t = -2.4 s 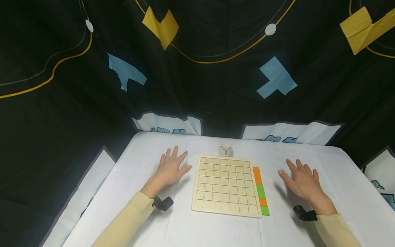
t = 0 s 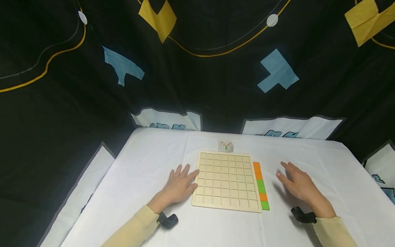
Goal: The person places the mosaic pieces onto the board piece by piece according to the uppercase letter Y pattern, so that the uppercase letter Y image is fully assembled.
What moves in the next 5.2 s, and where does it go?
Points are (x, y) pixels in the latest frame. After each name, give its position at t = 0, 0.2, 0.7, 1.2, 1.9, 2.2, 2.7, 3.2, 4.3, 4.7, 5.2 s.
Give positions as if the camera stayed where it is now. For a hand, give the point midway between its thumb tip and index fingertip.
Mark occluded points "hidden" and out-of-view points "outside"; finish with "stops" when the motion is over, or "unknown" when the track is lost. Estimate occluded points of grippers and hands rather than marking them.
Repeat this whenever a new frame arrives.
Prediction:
green square mosaic tile: (260, 183) (260, 183) (260, 183) (260, 183) (260, 183) (260, 183) (260, 180) (261, 183) (259, 181) (247, 180) (232, 185)
right hand: (273, 169) (272, 169) (266, 171) (257, 178) (253, 182) (253, 183) (251, 180) (253, 184) (251, 182) (240, 180) (225, 184)

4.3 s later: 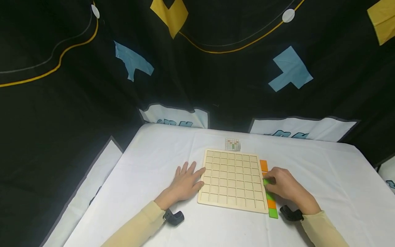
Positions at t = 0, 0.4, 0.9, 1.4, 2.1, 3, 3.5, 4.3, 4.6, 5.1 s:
green square mosaic tile: (267, 182) (254, 180) (238, 184) (233, 187) (232, 190) stops
right hand: (258, 183) (247, 180) (232, 184) (226, 187) (224, 190) (225, 189) (226, 190) (259, 190) stops

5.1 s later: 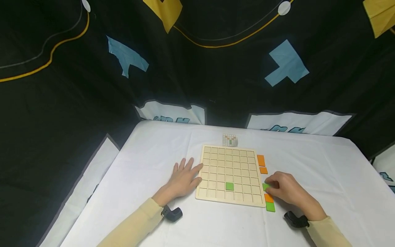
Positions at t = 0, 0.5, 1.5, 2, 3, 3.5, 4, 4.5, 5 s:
green square mosaic tile: (267, 187) (266, 186) (264, 180) (242, 177) (229, 177) stops
right hand: (259, 186) (257, 187) (257, 180) (238, 179) (224, 179) stops

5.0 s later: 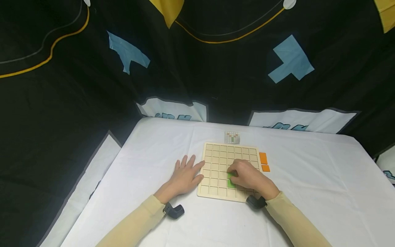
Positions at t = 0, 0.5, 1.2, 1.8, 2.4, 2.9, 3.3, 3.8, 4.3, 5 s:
green square mosaic tile: (273, 205) (273, 205) (273, 205) (271, 204) (271, 195) (269, 191) (270, 191) (260, 180) (246, 172) (234, 167)
orange square mosaic tile: (271, 196) (271, 196) (271, 196) (269, 195) (268, 185) (268, 178) (268, 178) hidden hidden hidden
right hand: (225, 175) (228, 174) (261, 185) (264, 204) (262, 195) (261, 193) (261, 192) (255, 181) (242, 174) (229, 169)

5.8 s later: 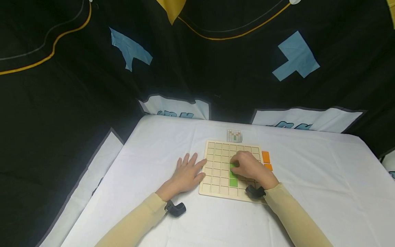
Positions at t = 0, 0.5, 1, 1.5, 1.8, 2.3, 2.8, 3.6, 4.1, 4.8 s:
right hand: (226, 166) (226, 166) (226, 166) (226, 165) (226, 166) (226, 167) (226, 167) (240, 161) (256, 164) (261, 167)

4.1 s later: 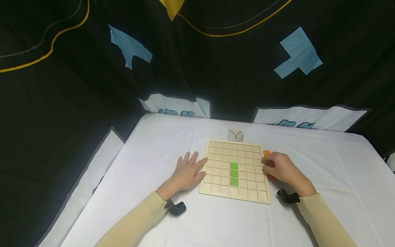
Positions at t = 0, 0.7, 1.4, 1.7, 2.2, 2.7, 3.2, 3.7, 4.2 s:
orange square mosaic tile: hidden (268, 166) (268, 166) (268, 166) (269, 166) (268, 165) (259, 160) (244, 158) (232, 157)
right hand: (257, 164) (262, 166) (262, 166) (262, 167) (261, 166) (262, 165) (252, 159) (239, 159) (227, 159)

